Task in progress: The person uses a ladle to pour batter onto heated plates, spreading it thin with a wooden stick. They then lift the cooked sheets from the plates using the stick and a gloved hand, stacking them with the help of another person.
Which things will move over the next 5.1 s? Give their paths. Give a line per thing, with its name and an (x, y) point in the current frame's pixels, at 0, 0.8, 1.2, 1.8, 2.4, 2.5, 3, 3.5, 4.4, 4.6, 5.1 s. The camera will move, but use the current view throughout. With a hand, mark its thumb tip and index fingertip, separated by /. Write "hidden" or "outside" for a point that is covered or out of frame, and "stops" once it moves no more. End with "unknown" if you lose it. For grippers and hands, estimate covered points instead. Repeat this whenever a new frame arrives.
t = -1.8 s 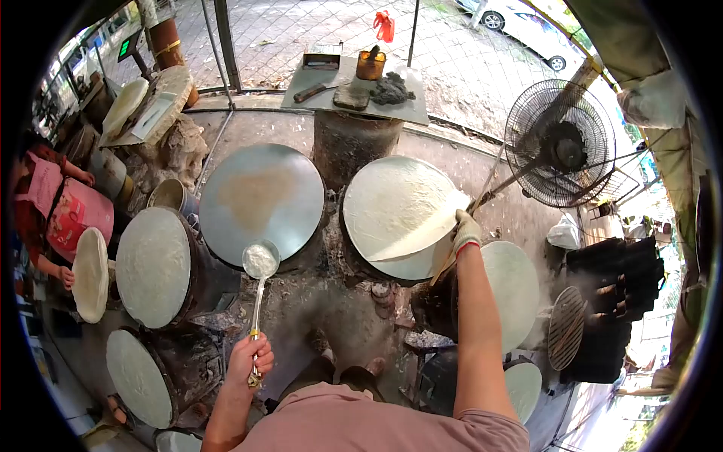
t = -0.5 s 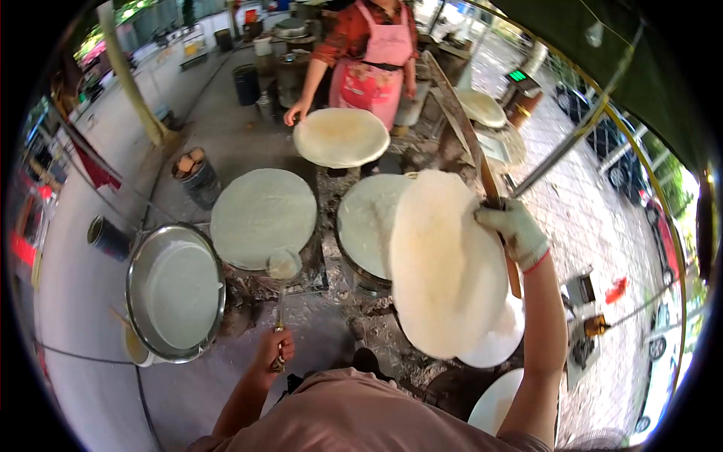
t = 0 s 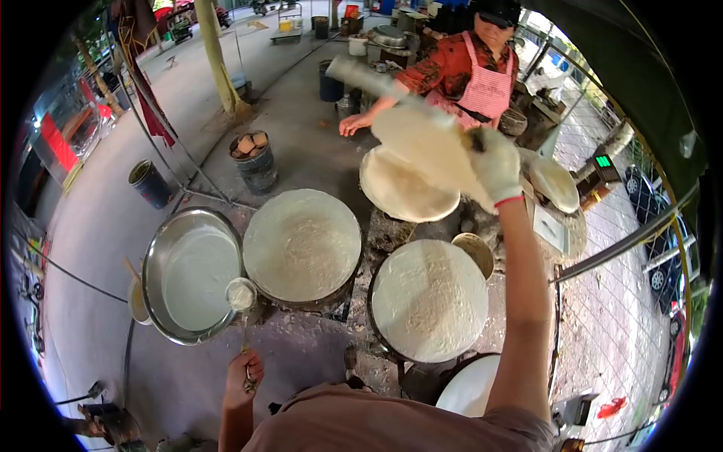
long-handled metal ladle: (245, 324) (181, 315) (164, 306) (167, 280) (132, 251) (155, 275) outside outside outside outside outside
flat wooden spreading stick: (412, 102) (367, 205) (206, 284) (193, 300) (176, 264) (202, 294) outside outside outside outside outside
thin round cooked sheet: (432, 149) (408, 184) (414, 177) stops
left hand: (251, 352)/(249, 358) (190, 337)/(189, 345) (167, 323)/(167, 325) (170, 298)/(165, 303) (132, 285)/(131, 285) (152, 311)/(151, 309) outside outside outside outside outside
right hand: (468, 146)/(472, 139) (369, 233)/(376, 220) (217, 302)/(223, 297) (192, 297)/(194, 304) (178, 283)/(180, 278) (206, 313)/(207, 307) outside outside outside outside outside

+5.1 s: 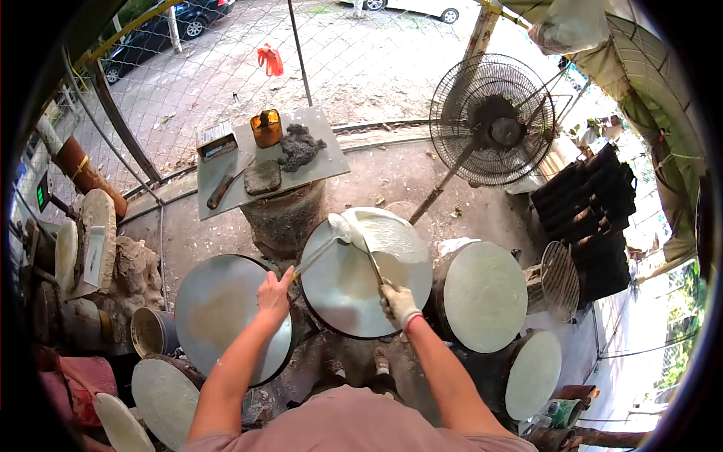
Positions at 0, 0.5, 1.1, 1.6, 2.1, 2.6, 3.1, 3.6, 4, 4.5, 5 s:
long-handled metal ladle: (317, 253) (302, 281) (296, 288) (282, 307) (344, 342) (364, 353) (338, 373) (233, 434) (242, 432) (312, 426) (387, 402)
flat wooden spreading stick: (375, 266) (407, 274) (369, 270) (385, 245) (401, 248) (390, 302) (418, 330) (336, 359) (356, 359) (414, 340) (416, 349)
left hand: (281, 290)/(292, 269) (269, 325)/(277, 302) (298, 347)/(290, 329) (315, 355)/(309, 353) (360, 397)/(351, 390) (373, 405)/(363, 395) (340, 421)/(331, 411) outside outside outside/(335, 451) (405, 436)/(404, 429)
right hand: (383, 289)/(381, 284) (404, 286)/(401, 283) (396, 283)/(390, 281) (402, 256)/(399, 259) (421, 257)/(416, 258) (418, 295)/(411, 295) (424, 353)/(417, 346) (331, 373)/(332, 368) (358, 378)/(354, 378) (419, 362)/(416, 359) (433, 362)/(430, 355)

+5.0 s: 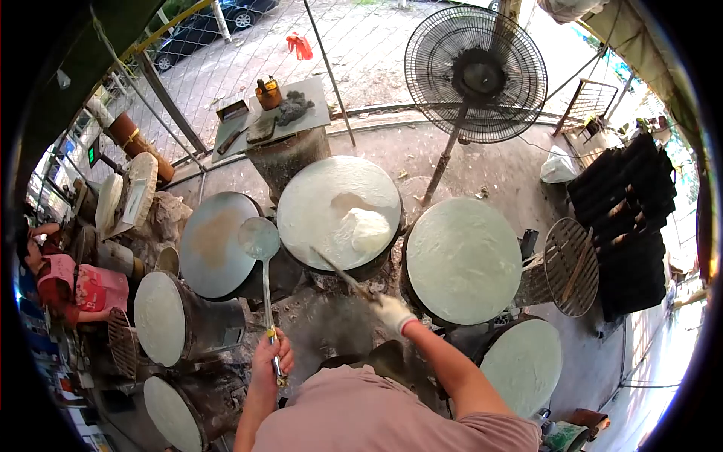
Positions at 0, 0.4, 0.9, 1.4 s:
long-handled metal ladle: (267, 292) (257, 285) (262, 284) (294, 286)
flat wooden spreading stick: (357, 286) (379, 216) (377, 235) (362, 230)
left hand: (274, 340)/(280, 335) (264, 334)/(267, 328) (263, 329)/(264, 325) (295, 325)/(295, 325)
right hand: (372, 305)/(376, 300) (375, 232)/(382, 226) (379, 246)/(380, 241) (374, 241)/(376, 241)

